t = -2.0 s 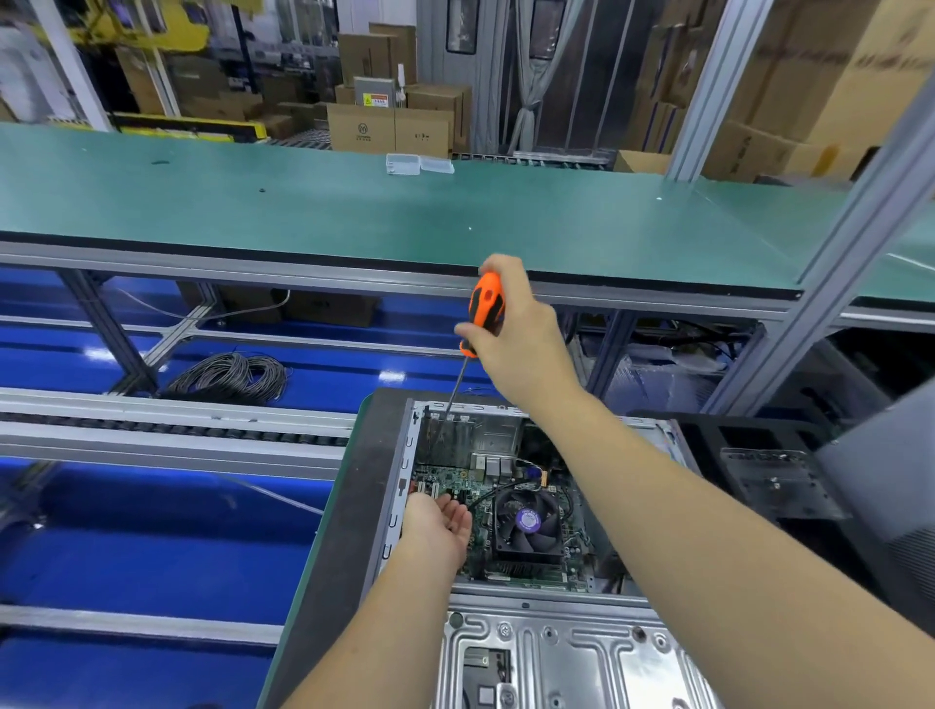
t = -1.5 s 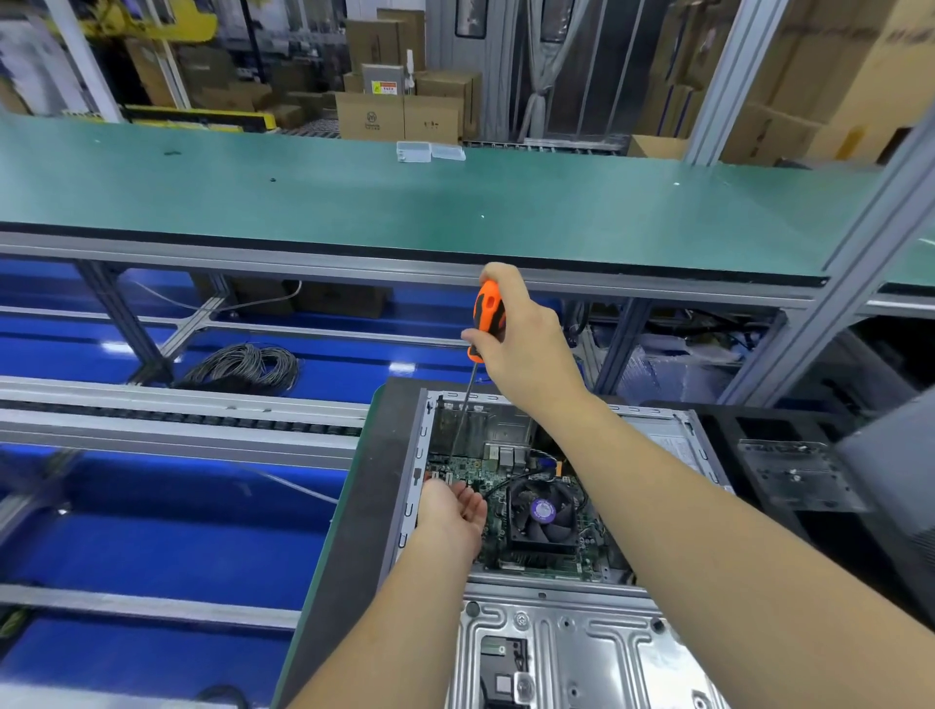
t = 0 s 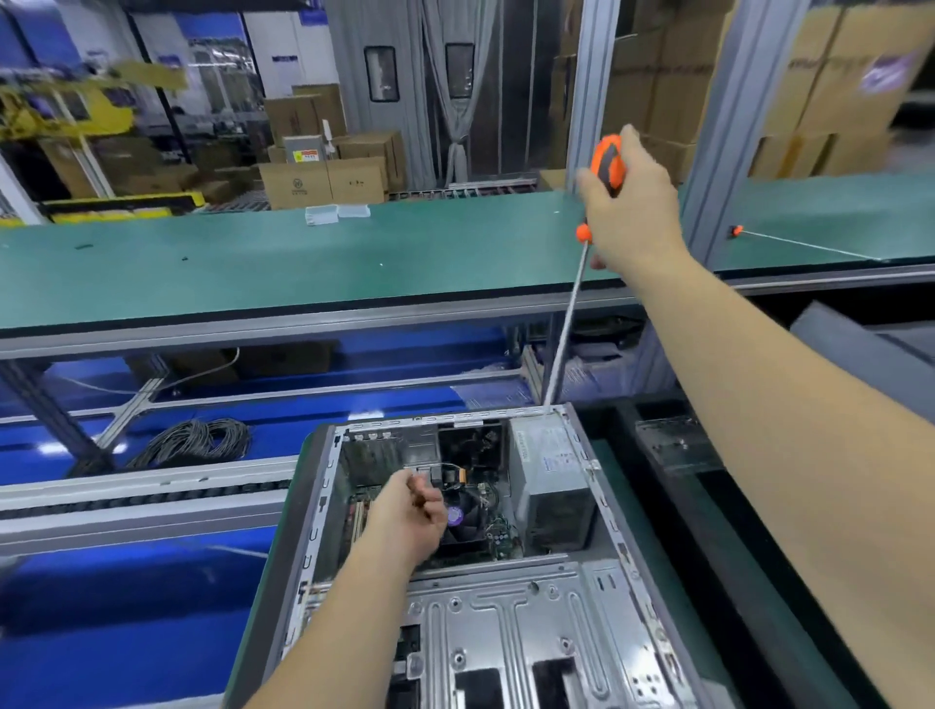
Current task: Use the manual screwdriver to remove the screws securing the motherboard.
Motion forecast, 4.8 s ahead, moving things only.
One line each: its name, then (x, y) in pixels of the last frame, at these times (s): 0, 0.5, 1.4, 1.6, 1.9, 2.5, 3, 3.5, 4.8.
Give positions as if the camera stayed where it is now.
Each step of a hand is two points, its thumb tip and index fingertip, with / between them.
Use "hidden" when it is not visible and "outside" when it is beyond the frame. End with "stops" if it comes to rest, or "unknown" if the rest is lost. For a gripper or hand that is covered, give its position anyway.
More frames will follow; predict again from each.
orange-handled long screwdriver: (592, 216) (645, 458) (655, 537) (657, 553) (660, 577) stops
open computer case: (475, 570) (475, 570) (475, 570) (475, 570) (475, 570) (475, 570) (474, 573) (460, 572) (445, 547)
left hand: (416, 476)/(421, 479) (457, 481)/(465, 491) (648, 397)/(661, 441) (655, 404)/(654, 447) (620, 470)/(608, 493) (583, 463)/(586, 449) (467, 504)/(447, 538) (456, 516)/(432, 558) (446, 493)/(417, 455)
right hand: (589, 166)/(635, 122) (627, 419)/(636, 395) (632, 426)/(618, 424) (657, 460)/(639, 455) (658, 526)/(646, 539) (678, 560)/(668, 558) (531, 408)/(531, 410) (535, 416)/(540, 412) (590, 433)/(589, 434)

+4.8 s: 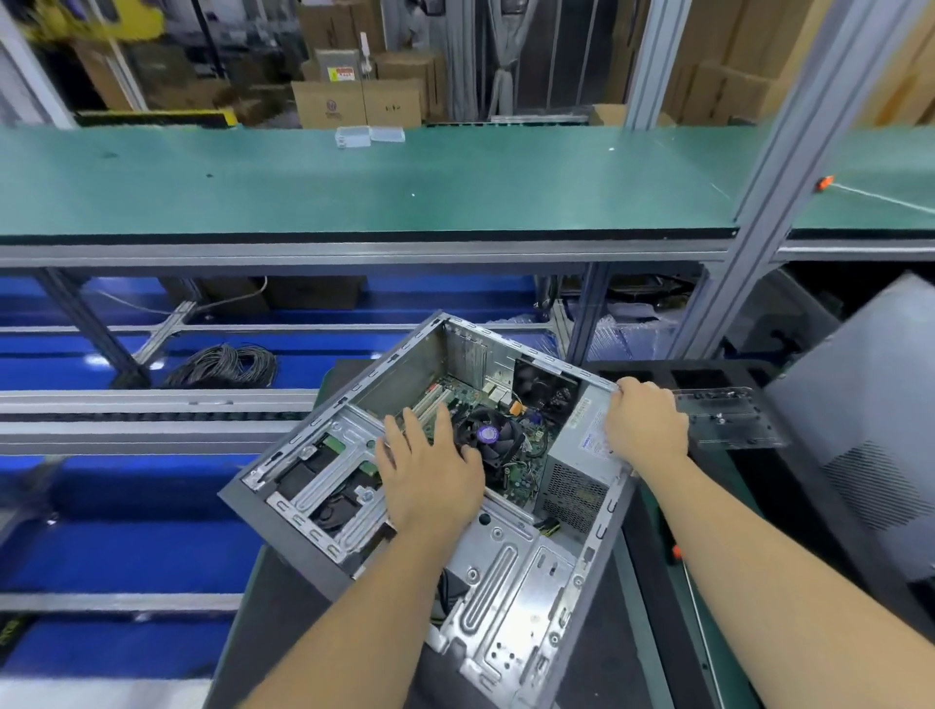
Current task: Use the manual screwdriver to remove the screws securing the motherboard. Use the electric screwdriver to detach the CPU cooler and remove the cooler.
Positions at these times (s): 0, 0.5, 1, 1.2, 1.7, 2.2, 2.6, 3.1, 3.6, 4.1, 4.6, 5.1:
open computer case: (460, 497) (451, 477) (459, 445) (459, 444) (460, 445) (462, 457) (474, 462) (472, 464) (472, 464) (468, 484) (475, 465) (475, 465)
blue corded electric screwdriver: hidden hidden hidden hidden hidden hidden hidden hidden outside outside (393, 565) (460, 422)
left hand: (465, 443)/(438, 401) (459, 412)/(452, 372) (438, 427)/(393, 384) (433, 438)/(395, 388) (446, 399)/(458, 358) (449, 399)/(429, 367) (444, 393)/(452, 358) (447, 444)/(451, 409) (419, 467)/(414, 456) (392, 558)/(405, 560) (378, 479)/(373, 496) (407, 435)/(398, 449)
right hand: (625, 396)/(623, 397) (643, 413)/(636, 416) (597, 380)/(617, 397) (553, 369)/(577, 392) (586, 458)/(613, 497) (599, 358)/(625, 371) (586, 430)/(626, 440) (594, 405)/(609, 365) (431, 565)/(441, 577) outside (377, 477)/(377, 488) (446, 407)/(448, 406)

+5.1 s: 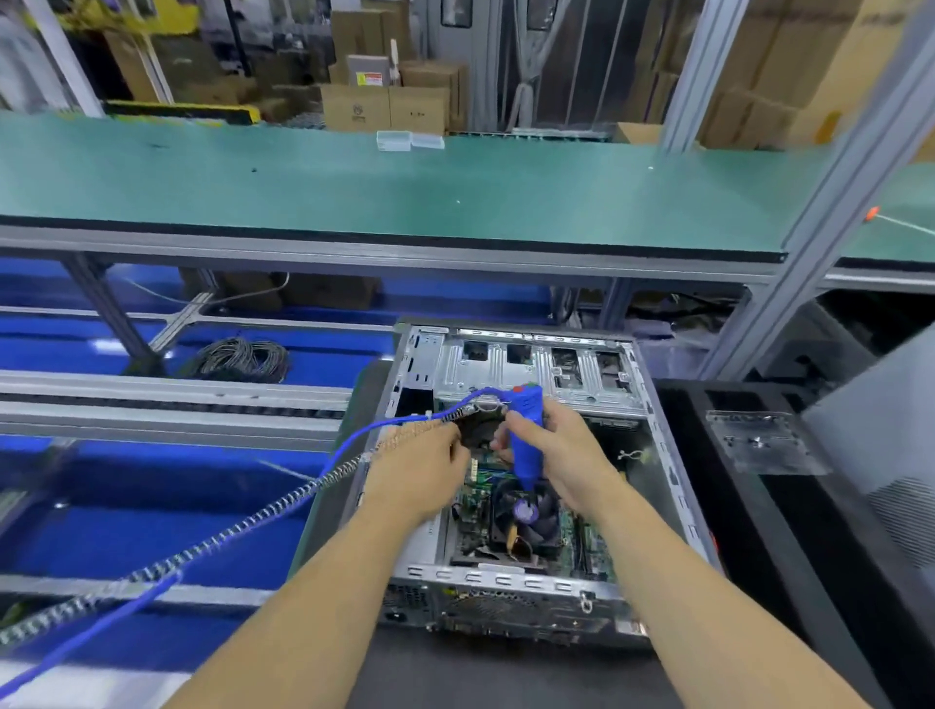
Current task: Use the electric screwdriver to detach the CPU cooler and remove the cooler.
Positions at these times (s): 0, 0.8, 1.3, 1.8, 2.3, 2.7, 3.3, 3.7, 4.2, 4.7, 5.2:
blue corded electric screwdriver: (527, 436) (502, 445) (500, 440) (500, 441) (499, 446) (491, 452) (492, 457) (597, 429) (603, 461) (598, 461) (586, 466)
left hand: (459, 444)/(450, 458) (451, 481)/(451, 489) (468, 540)/(467, 530) (465, 533)/(453, 541) (466, 538)/(458, 548) (471, 527)/(456, 541) (468, 528)/(456, 544) (513, 495)/(495, 492) (537, 575)/(525, 478) (491, 562)/(521, 476) (535, 567)/(527, 497)
right hand: (505, 419)/(504, 418) (505, 390)/(488, 431) (509, 389)/(485, 432) (505, 391)/(486, 436) (493, 400)/(479, 445) (478, 415)/(470, 450) (477, 423)/(472, 455) (608, 380)/(581, 413) (601, 407)/(578, 445) (590, 409)/(569, 449) (573, 419)/(558, 460)

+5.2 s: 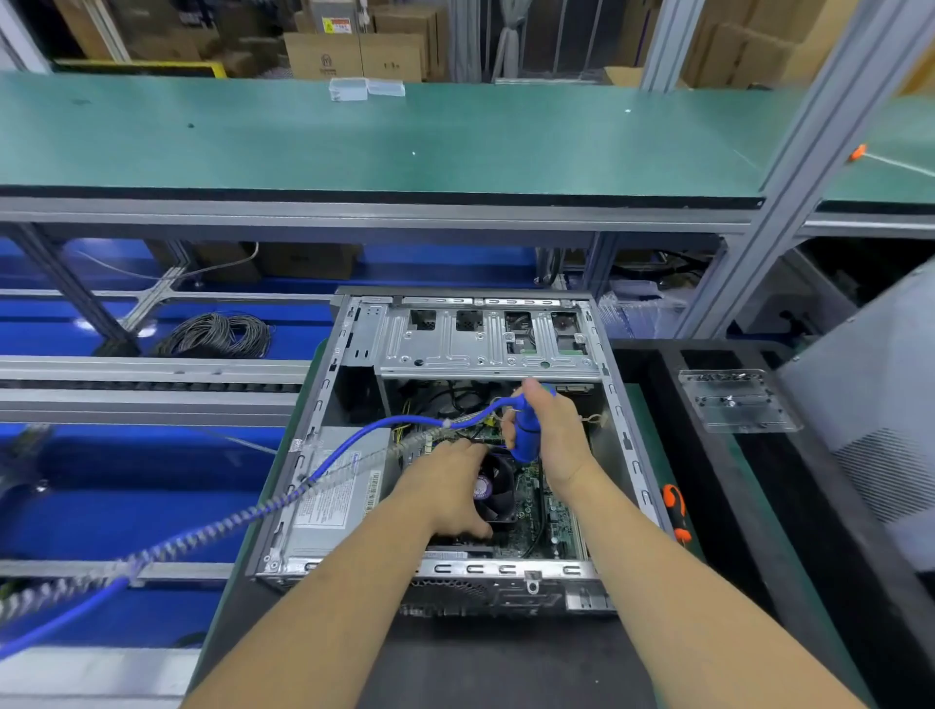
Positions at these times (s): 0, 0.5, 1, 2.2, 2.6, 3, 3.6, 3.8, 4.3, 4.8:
blue corded electric screwdriver: (527, 431) (534, 435) (543, 434) (530, 467) (536, 473) (526, 479) (529, 478) (533, 480) (535, 461) (440, 453)
left hand: (490, 535)/(485, 463) (490, 534)/(485, 468) (492, 534)/(490, 457) (493, 531)/(494, 452) (490, 532)/(488, 469) (485, 527)/(477, 478) (494, 529)/(477, 478) (496, 531)/(483, 484) (498, 535)/(496, 468) (377, 421)/(372, 439)
right hand: (519, 381)/(508, 425) (527, 390)/(515, 420) (545, 380)/(527, 423) (518, 411)/(510, 451) (521, 422)/(515, 460) (504, 427)/(500, 466) (498, 434)/(503, 474) (514, 441)/(512, 473) (527, 400)/(511, 448) (436, 391)/(424, 445)

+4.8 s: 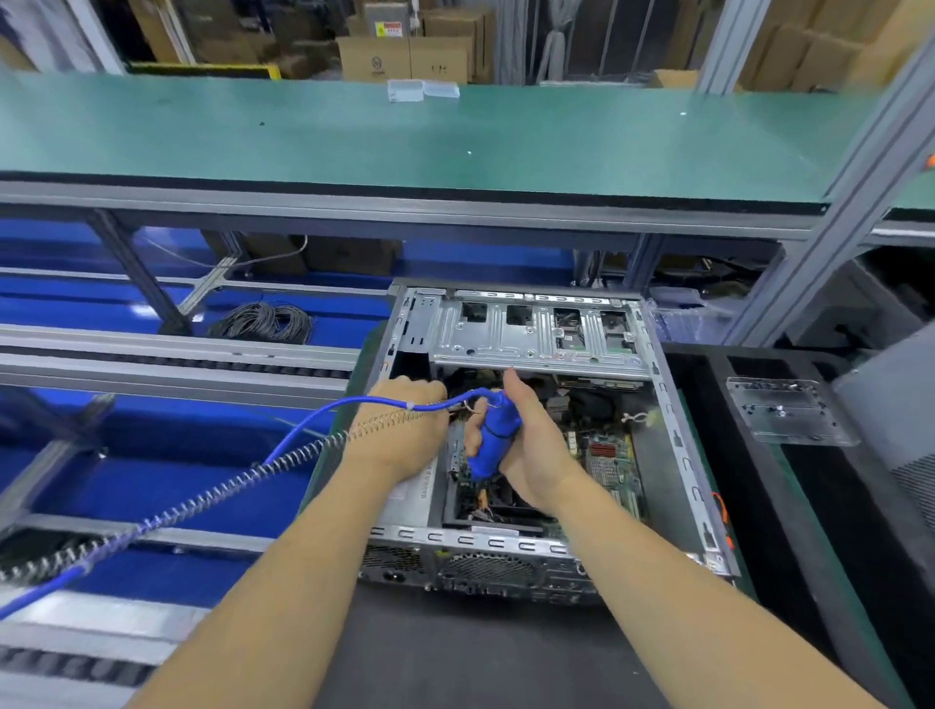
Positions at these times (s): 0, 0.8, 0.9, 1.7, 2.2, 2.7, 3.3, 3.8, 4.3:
blue corded electric screwdriver: (495, 436) (533, 422) (522, 426) (500, 436) (496, 439) (482, 456) (498, 441) (500, 441) (483, 448)
left hand: (431, 404)/(426, 421) (456, 476)/(456, 488) (447, 483)/(451, 492) (451, 484)/(446, 493) (451, 412)/(438, 431) (455, 424)/(449, 432) (487, 481)/(453, 400) (463, 444)/(458, 418) (440, 419)/(472, 412)
right hand: (495, 376)/(479, 428) (551, 362)/(524, 404) (534, 363)/(506, 408) (497, 376)/(482, 431) (495, 379)/(480, 434) (466, 403)/(461, 449) (492, 381)/(482, 443) (494, 384)/(483, 443) (469, 390)/(465, 442)

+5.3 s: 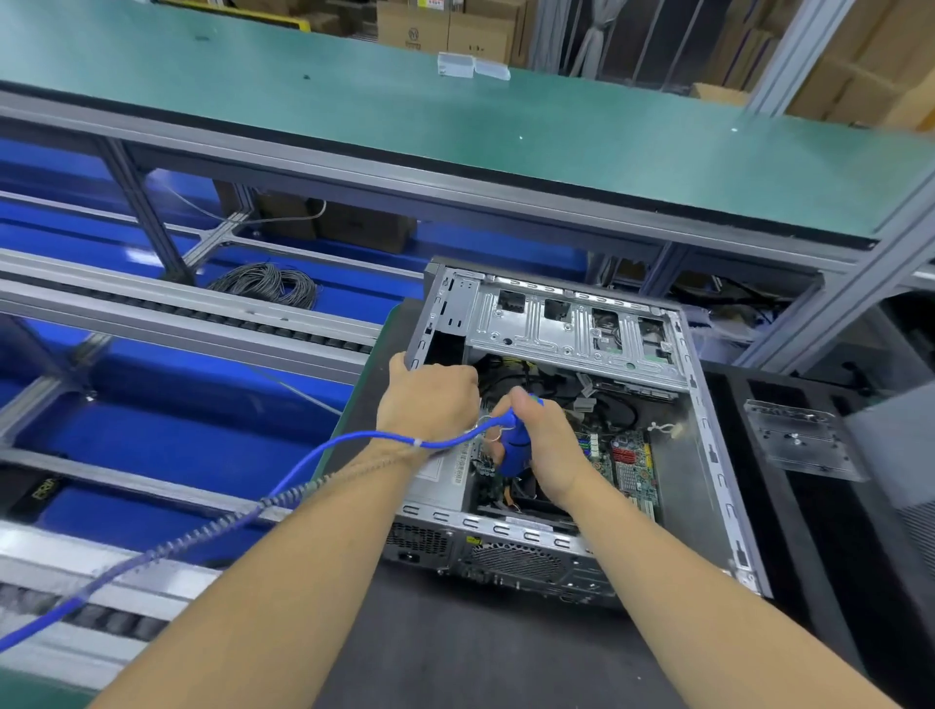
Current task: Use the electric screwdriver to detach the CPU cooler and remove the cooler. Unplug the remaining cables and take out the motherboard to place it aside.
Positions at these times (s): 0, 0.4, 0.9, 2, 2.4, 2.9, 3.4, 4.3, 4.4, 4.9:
CPU cooler with black fan and heatsink: (532, 494) (532, 494) (573, 453) (574, 302) (573, 337) (899, 365) outside (923, 701) stops
blue corded electric screwdriver: (514, 446) (596, 411) (631, 416) (535, 497) (510, 504) stops
left hand: (454, 384)/(461, 403) (540, 459)/(520, 436) (569, 499)/(562, 441) (541, 289)/(560, 308) (540, 314)/(548, 333) (846, 329)/(824, 356) outside (893, 501)/(920, 510) (827, 461)/(832, 483) (525, 461)/(527, 473)
right hand: (503, 394)/(495, 433) (613, 358)/(581, 397) (648, 366)/(624, 406) (498, 461)/(497, 474) (530, 439)/(521, 422) (885, 336)/(800, 342) outside (867, 520)/(885, 552) (816, 434)/(838, 476) (545, 510)/(537, 504)

